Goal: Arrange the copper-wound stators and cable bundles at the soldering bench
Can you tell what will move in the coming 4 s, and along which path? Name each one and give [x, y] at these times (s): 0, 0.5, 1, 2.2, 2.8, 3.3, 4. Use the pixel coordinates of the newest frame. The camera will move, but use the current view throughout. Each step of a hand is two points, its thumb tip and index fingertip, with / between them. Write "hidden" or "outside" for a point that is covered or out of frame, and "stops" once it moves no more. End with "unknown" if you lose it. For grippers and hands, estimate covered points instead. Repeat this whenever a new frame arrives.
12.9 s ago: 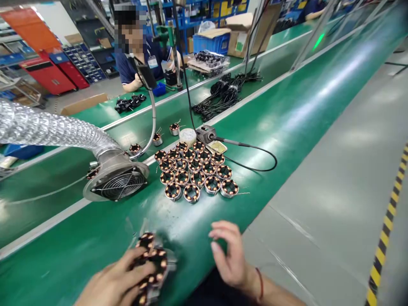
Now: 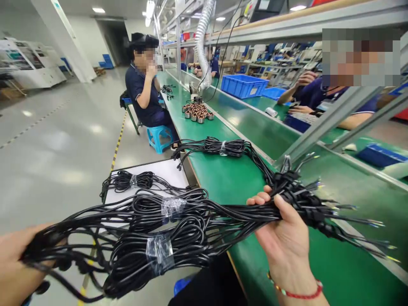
large bunch of black cable bundles: [164, 231] [95, 280] [111, 202] [133, 189] [147, 184] [159, 186] [140, 187]
single black cable bundle: [133, 181] [133, 181] [133, 181] [136, 177] [137, 166] [135, 166] [138, 164]
right hand: [276, 196]/[270, 189] [184, 200]/[186, 196] [160, 178]/[162, 182] [169, 174]/[169, 175] [166, 175]/[163, 177] [168, 176]/[165, 177] [174, 175]/[176, 174]

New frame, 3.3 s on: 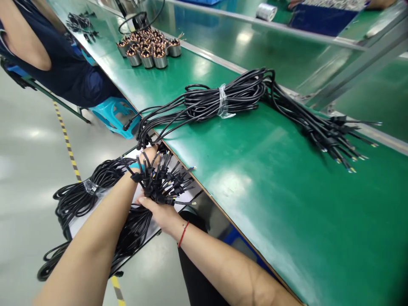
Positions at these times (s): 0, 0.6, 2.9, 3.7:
large bunch of black cable bundles: [131, 231] [97, 246] [101, 233] [101, 233]
white-topped side cart: [131, 208] [131, 208] [137, 200] [126, 201]
left hand: [163, 154]/[160, 150] [76, 253]/[67, 243] [128, 258]/[105, 252] [162, 225]/[157, 225]
right hand: [141, 198]/[138, 201] [155, 182]/[158, 179] [170, 198]/[175, 194] unknown

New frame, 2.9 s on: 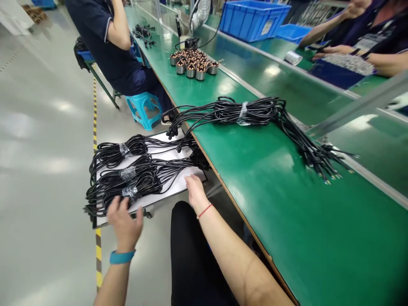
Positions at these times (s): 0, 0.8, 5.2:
white-topped side cart: [150, 176] [147, 187] hidden
left hand: [142, 209]/[129, 197] [169, 199]/[163, 198] unknown
right hand: [183, 176]/[187, 175] outside unknown

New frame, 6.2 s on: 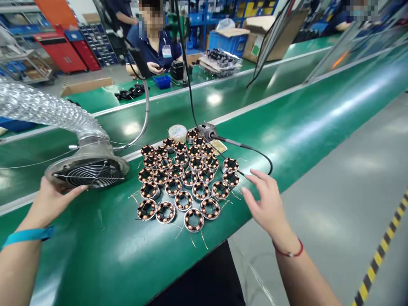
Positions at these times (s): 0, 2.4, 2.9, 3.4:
fume extractor fan with foil duct: [88, 170] [112, 166] [119, 166] [126, 166]
cluster of copper-wound stators: [207, 200] [178, 223] [213, 200] [211, 196]
left hand: [89, 185]/[75, 170] [103, 175]/[95, 169] unknown
right hand: [243, 187]/[244, 174] [148, 248]/[139, 236] [194, 224]/[185, 209] [151, 136]/[152, 133]

